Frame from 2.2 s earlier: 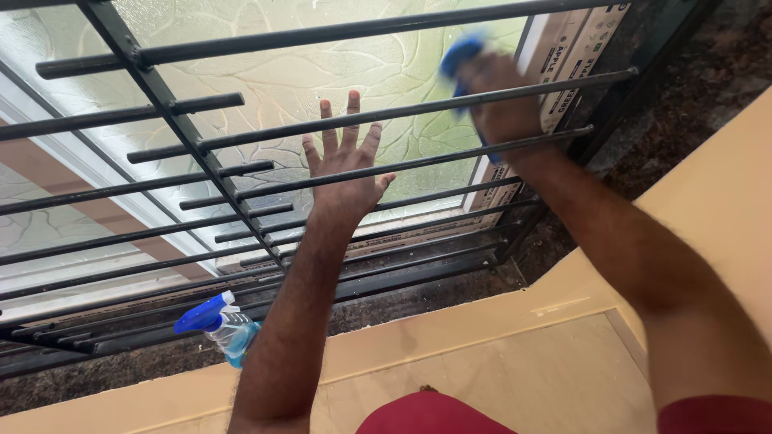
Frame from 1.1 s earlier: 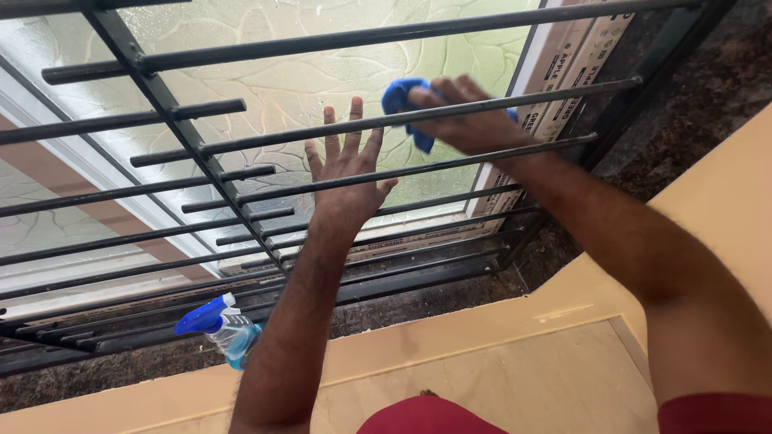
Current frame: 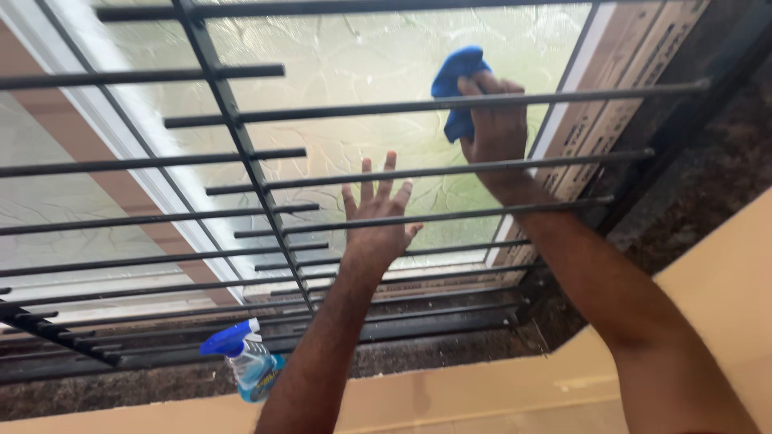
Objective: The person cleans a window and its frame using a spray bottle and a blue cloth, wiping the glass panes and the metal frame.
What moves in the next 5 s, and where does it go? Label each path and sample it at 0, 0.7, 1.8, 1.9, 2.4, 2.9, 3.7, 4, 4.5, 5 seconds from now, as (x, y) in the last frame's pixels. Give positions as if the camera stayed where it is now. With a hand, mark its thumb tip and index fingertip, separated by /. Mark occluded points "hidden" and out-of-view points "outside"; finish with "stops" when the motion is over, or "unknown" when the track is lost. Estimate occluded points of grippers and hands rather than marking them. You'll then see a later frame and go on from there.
blue cloth: (461, 87) (391, 152) (373, 103) (349, 175) (406, 72) (473, 49) (522, 57) (346, 155) (456, 63) (363, 57)
left hand: (421, 231)/(408, 184) (421, 234)/(410, 188) (420, 222)/(398, 202) (425, 224)/(403, 214) (429, 225)/(412, 216) (431, 223)/(412, 216) (430, 225)/(413, 216) (430, 225)/(412, 223) (425, 224)/(414, 220) (425, 225)/(416, 229)
right hand: (456, 120)/(453, 93) (409, 160)/(391, 150) (392, 136)/(375, 117) (372, 169)/(350, 162) (412, 114)/(399, 86) (448, 79)/(472, 39) (506, 68)/(542, 24) (366, 155)/(351, 143) (439, 74)/(456, 44) (376, 98)/(379, 58)

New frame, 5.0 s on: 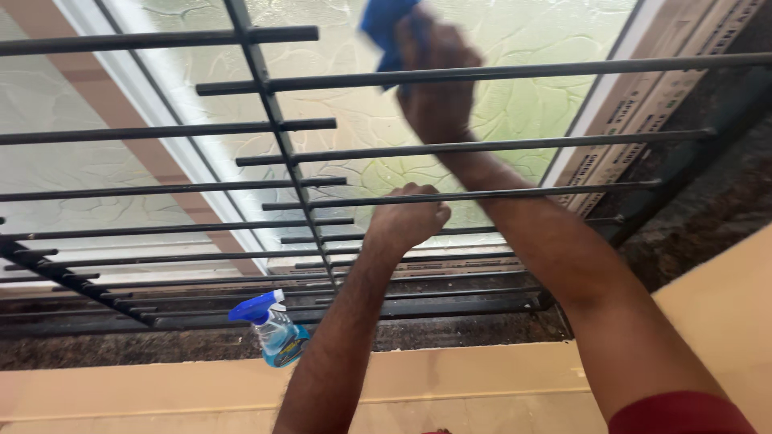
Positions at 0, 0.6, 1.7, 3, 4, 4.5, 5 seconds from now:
blue cloth: (388, 27) (388, 170) (553, 75) (654, 55) (546, 143) (493, 270) (496, 223)
left hand: (444, 207)/(434, 211) (454, 225)/(447, 228) (459, 221)/(458, 215) (447, 210)/(461, 161) (455, 210)/(463, 168) (456, 202)/(466, 171) (458, 201)/(466, 170)
right hand: (400, 71)/(406, 27) (377, 192)/(355, 191) (539, 79)/(562, 52) (627, 76)/(684, 36) (563, 153)/(547, 139) (496, 297)/(484, 293) (510, 241)/(497, 217)

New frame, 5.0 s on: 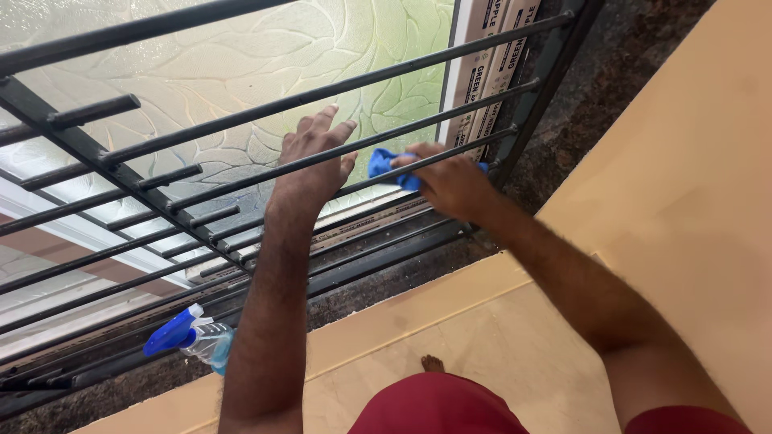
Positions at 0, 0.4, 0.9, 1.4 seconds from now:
blue cloth: (398, 170) (435, 96) (424, 133) (452, 225)
left hand: (353, 159)/(351, 126) (351, 158)/(348, 126) (376, 170)/(378, 148) (380, 250)/(391, 248)
right hand: (417, 182)/(397, 164) (441, 112)/(436, 101) (436, 138)/(427, 120) (447, 235)/(456, 231)

